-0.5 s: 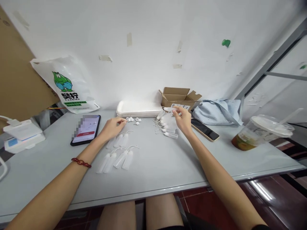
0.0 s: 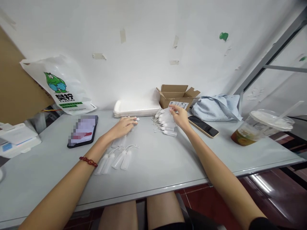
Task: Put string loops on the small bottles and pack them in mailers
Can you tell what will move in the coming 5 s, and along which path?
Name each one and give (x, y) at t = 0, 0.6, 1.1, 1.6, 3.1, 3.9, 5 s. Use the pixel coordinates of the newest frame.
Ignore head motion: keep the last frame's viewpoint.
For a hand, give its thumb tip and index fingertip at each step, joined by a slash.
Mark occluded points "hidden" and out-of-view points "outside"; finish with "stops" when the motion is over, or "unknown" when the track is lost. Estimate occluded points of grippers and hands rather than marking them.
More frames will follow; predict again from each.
small translucent bottle: (126, 160) (126, 160) (127, 162) (140, 135) (143, 130) (145, 129) (144, 127)
white cap with string loop: hidden hidden (128, 114) (129, 119) (136, 128) stops
left hand: (132, 125)/(139, 125) (136, 127)/(139, 126) (129, 116)/(129, 115) (133, 120)/(128, 120) (140, 125)/(136, 134) (142, 128)/(142, 127) (141, 127)/(141, 129)
right hand: (171, 110)/(168, 106) (162, 116)/(160, 107) (128, 168)/(124, 163) (138, 146)/(139, 145) (145, 128)/(148, 128) (146, 125)/(151, 126) (147, 127)/(143, 125)

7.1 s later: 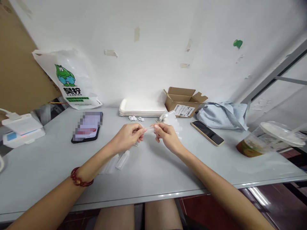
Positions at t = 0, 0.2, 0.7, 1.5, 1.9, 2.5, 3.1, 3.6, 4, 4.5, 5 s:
small translucent bottle: (150, 130) (151, 129) (174, 111) (172, 117) (171, 118) hidden hidden hidden hidden hidden hidden
small translucent bottle: (123, 160) (123, 160) (123, 160) (123, 160) (123, 160) (121, 162) (138, 144) (143, 139) (141, 136) (143, 134) (146, 133)
white cap with string loop: (144, 130) (146, 128) (169, 109) hidden hidden hidden hidden hidden hidden hidden hidden
white cap with string loop: hidden hidden hidden (130, 120) (128, 120) (132, 119) (134, 119) (134, 121) (141, 128) stops
left hand: (147, 129)/(143, 138) (146, 128)/(145, 134) (129, 118)/(135, 119) (128, 122)/(133, 123) (130, 123)/(129, 121) (134, 121)/(133, 120) (136, 119)/(135, 121) (136, 119)/(135, 121) (141, 127)/(143, 125) (141, 125)/(142, 122) (143, 125)/(142, 121)
right hand: (154, 125)/(152, 130) (155, 124)/(153, 128) (178, 108)/(175, 109) (178, 122)/(176, 120) (178, 124)/(178, 123) (127, 174)/(122, 158) (135, 157)/(134, 150) (139, 149)/(139, 145) (139, 148)/(137, 144) (143, 145)/(139, 142) (147, 135)/(148, 132)

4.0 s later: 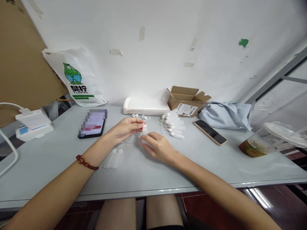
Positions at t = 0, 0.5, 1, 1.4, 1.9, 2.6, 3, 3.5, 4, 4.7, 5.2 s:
small translucent bottle: (145, 133) (147, 132) (149, 131) (151, 128) (151, 129) (151, 126) (152, 126) (151, 128) (152, 126) (151, 126) (180, 107)
white cap with string loop: (144, 125) (145, 125) (146, 124) (147, 122) (146, 124) (146, 123) (148, 125) (147, 127) (148, 125) (146, 125) (175, 105)
left hand: (145, 125)/(146, 123) (145, 123)/(146, 120) (146, 123)/(145, 119) (148, 120)/(147, 118) (148, 121)/(148, 124) (149, 122)/(147, 127) (152, 124)/(151, 125) (153, 124)/(148, 133) (151, 123)/(149, 132) (150, 124)/(145, 134) (139, 119)/(142, 119)
right hand: (143, 144)/(140, 141) (146, 142)/(143, 139) (150, 132)/(151, 130) (153, 129)/(154, 126) (154, 128)/(154, 126) (154, 126)/(155, 125) (157, 125)/(155, 125) (157, 125)/(154, 127) (158, 124)/(155, 126) (155, 125)/(154, 129) (181, 109)/(182, 107)

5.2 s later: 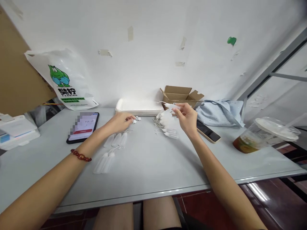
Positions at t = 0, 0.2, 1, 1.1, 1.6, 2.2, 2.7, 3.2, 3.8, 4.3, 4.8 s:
small translucent bottle: (172, 107) (171, 111) (169, 119) hidden hidden hidden hidden hidden hidden hidden hidden
small translucent bottle: (123, 139) (123, 139) (123, 139) (123, 139) (123, 139) (123, 139) (123, 139) (139, 127) (140, 134) (142, 131) (141, 131)
white cap with string loop: hidden hidden hidden hidden (128, 122) (122, 119) (119, 117) (128, 124) (135, 131) stops
left hand: (132, 120)/(135, 121) (135, 123)/(137, 125) (135, 123)/(136, 127) (136, 123)/(136, 127) (128, 124)/(127, 124) (124, 120)/(123, 120) (120, 118)/(121, 118) (132, 125)/(130, 124) (136, 129)/(135, 128) (136, 128)/(135, 122) (137, 129)/(137, 120)
right hand: (173, 108)/(175, 107) (175, 110)/(175, 109) (174, 129)/(177, 127) (174, 130)/(176, 127) (174, 134)/(175, 131) (165, 123)/(169, 124) (123, 144)/(122, 144) (139, 137)/(137, 135) (143, 142)/(139, 143) (143, 127)/(144, 128) (143, 127)/(144, 129)

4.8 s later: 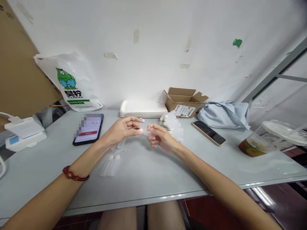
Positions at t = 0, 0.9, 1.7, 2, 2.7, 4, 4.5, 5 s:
small translucent bottle: (147, 133) (148, 132) (147, 128) (148, 128) (149, 130) (170, 117) (161, 123) (161, 123)
left hand: (143, 132)/(142, 122) (146, 129)/(143, 139) (143, 124)/(141, 134) (145, 128)/(144, 130) (148, 130)/(143, 137) (128, 123)/(130, 123) (128, 125)/(127, 126) (129, 126)/(126, 127)
right hand: (149, 129)/(150, 131) (150, 127)/(151, 129) (150, 128)/(148, 128) (152, 126)/(155, 135) (152, 126)/(148, 128) (172, 117)/(171, 116) (136, 150)/(133, 142) (117, 182)/(115, 165)

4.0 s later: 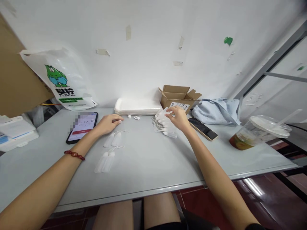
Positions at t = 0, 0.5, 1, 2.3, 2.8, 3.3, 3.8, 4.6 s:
small translucent bottle: (165, 114) (155, 120) (155, 120) hidden hidden hidden hidden hidden
small translucent bottle: (108, 162) (108, 162) (110, 164) (137, 129) (139, 131) (140, 127) (142, 127) (144, 127)
white cap with string loop: (121, 119) (121, 122) (122, 123) (134, 124) (135, 127) (135, 126) (137, 126) (138, 126)
left hand: (123, 121)/(125, 121) (123, 123)/(122, 124) (124, 124)/(122, 125) (133, 122)/(137, 124) (134, 124)/(134, 130) (137, 124)/(136, 129) (139, 126)/(139, 127) (142, 127)/(142, 128)
right hand: (166, 115)/(166, 113) (131, 146)/(127, 138) (112, 178)/(110, 161) (135, 139)/(132, 137) (141, 129)/(142, 129) (139, 127)/(138, 127) (143, 121)/(146, 126) (144, 121)/(148, 125)

